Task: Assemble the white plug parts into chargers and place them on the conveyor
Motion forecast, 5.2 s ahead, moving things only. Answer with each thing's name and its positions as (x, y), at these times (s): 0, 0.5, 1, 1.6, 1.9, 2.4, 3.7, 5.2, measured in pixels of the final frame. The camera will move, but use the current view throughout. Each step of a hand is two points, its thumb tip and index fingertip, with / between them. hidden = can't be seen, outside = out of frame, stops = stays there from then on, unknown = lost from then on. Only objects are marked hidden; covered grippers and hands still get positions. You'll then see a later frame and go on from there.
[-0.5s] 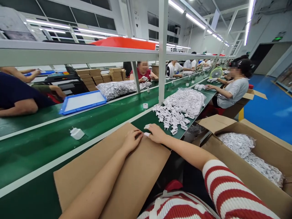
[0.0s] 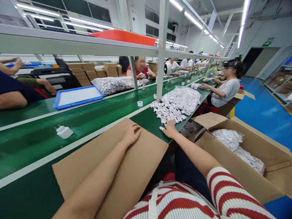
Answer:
white charger body: (140, 104) (140, 104) (140, 104) (138, 106) (141, 119) (133, 125) (113, 115) (75, 123)
white two-pin plug cap: hidden hidden (155, 105) (151, 106) (148, 109) (136, 122) (111, 113) (75, 120)
white charger body: (155, 96) (155, 96) (155, 96) (155, 96) (155, 96) (155, 96) (155, 96) (134, 127)
left hand: (141, 129)/(141, 128) (141, 129)/(141, 128) (132, 115)/(127, 110) (137, 113)/(133, 112) (142, 129)/(136, 129) (139, 133)/(135, 131) (115, 119)/(110, 119) (139, 132)/(135, 129)
right hand: (162, 128)/(166, 124) (153, 116)/(154, 114) (147, 112)/(145, 111) (144, 115)/(142, 112) (142, 118)/(140, 114) (138, 127)/(133, 128) (147, 116)/(146, 111) (138, 122)/(136, 119)

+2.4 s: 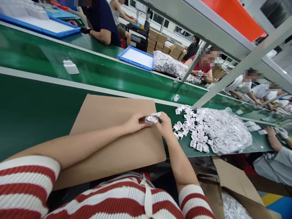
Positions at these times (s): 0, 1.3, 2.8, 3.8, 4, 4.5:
white charger body: (149, 120) (143, 93) (107, 76) stops
white two-pin plug cap: (154, 119) (145, 89) (105, 73) stops
white charger body: (177, 97) (177, 97) (149, 118) (147, 119) (148, 119) (152, 120)
white two-pin plug cap: hidden hidden (161, 115) (148, 117) (149, 117) (158, 119)
left hand: (151, 125)/(150, 120) (145, 96)/(142, 93) (152, 125)/(151, 118) (152, 125)/(150, 121) (152, 125)/(149, 121) (154, 125)/(152, 121)
right hand: (154, 119)/(151, 116) (171, 115)/(173, 110) (158, 116)/(159, 111) (156, 122)/(148, 118) (156, 122)/(148, 118) (153, 121)/(150, 113)

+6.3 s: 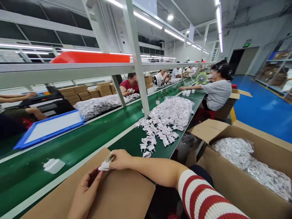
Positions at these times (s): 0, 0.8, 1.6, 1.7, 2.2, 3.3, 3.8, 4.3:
white charger body: hidden (121, 128) (121, 128) (121, 128) (121, 128) (121, 128) (121, 128) (78, 139)
white two-pin plug cap: (105, 165) (104, 169) (105, 168) (106, 167) (106, 164) (110, 166) (111, 166) (109, 158)
left hand: (103, 169)/(102, 167) (98, 170)/(99, 169) (104, 172)/(105, 171) (104, 171)/(105, 170) (103, 168)/(105, 166) (96, 159)/(97, 155) (112, 131)/(109, 124) (112, 133)/(112, 128)
right hand: (106, 171)/(107, 162) (108, 173)/(102, 167) (107, 169)/(105, 166) (106, 169)/(105, 166) (104, 168)/(104, 164) (115, 163)/(111, 163) (116, 164)/(112, 165) (108, 159)/(108, 157)

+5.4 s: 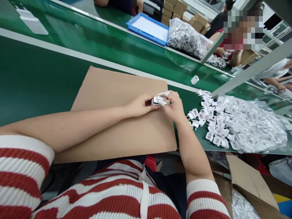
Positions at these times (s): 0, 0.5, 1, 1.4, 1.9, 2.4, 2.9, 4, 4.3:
white charger body: (155, 102) (155, 102) (155, 101) (155, 102) (159, 102) (161, 87) (149, 59) (135, 55) (135, 55)
white two-pin plug cap: (159, 100) (158, 101) (158, 100) (158, 100) (163, 100) (162, 82) (149, 55) (135, 48) (135, 48)
white charger body: (195, 80) (195, 80) (195, 80) (195, 80) (195, 80) (195, 80) (195, 80) (167, 106) (165, 103)
left hand: (159, 107)/(158, 103) (159, 108)/(156, 105) (159, 108)/(156, 105) (159, 107)/(159, 104) (156, 107)/(153, 99) (160, 88)/(158, 84) (153, 67)/(145, 53) (166, 112)/(163, 104) (165, 111)/(164, 104)
right hand: (162, 101)/(157, 97) (162, 103)/(156, 98) (161, 102)/(158, 101) (162, 103)/(159, 102) (162, 104)/(157, 99) (180, 96)/(187, 89) (195, 107)/(194, 102) (172, 97)/(175, 95) (168, 99)/(170, 95)

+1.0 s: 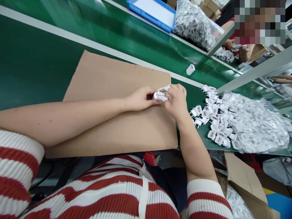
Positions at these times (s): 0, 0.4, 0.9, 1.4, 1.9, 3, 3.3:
white charger body: (157, 96) (159, 96) (168, 99) (170, 80) (153, 47) (137, 37) (137, 37)
white two-pin plug cap: (162, 96) (162, 95) (167, 95) (166, 74) (152, 43) (137, 28) (137, 28)
white charger body: (191, 69) (191, 69) (191, 69) (191, 69) (191, 69) (168, 101) (168, 99)
left hand: (162, 103)/(157, 100) (161, 102)/(161, 99) (158, 102)/(155, 94) (163, 81)/(161, 77) (156, 57)/(148, 40) (169, 109)/(166, 99) (168, 107)/(166, 99)
right hand: (164, 97)/(161, 96) (165, 98)/(161, 97) (164, 100)/(159, 93) (185, 91)/(192, 84) (199, 104)/(198, 99) (177, 92)/(179, 90) (172, 94)/(174, 90)

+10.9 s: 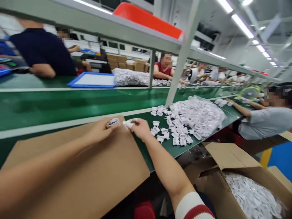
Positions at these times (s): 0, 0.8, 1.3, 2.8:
white charger body: (113, 123) (102, 139) (98, 140) (114, 139)
white two-pin plug cap: (128, 124) (117, 134) stops
left hand: (119, 125)/(119, 124) (119, 140)/(116, 140) (118, 141)/(116, 139) (116, 141)/(116, 142)
right hand: (124, 126)/(127, 123) (121, 136)/(113, 135) (121, 136)/(112, 136) (123, 138)/(116, 135)

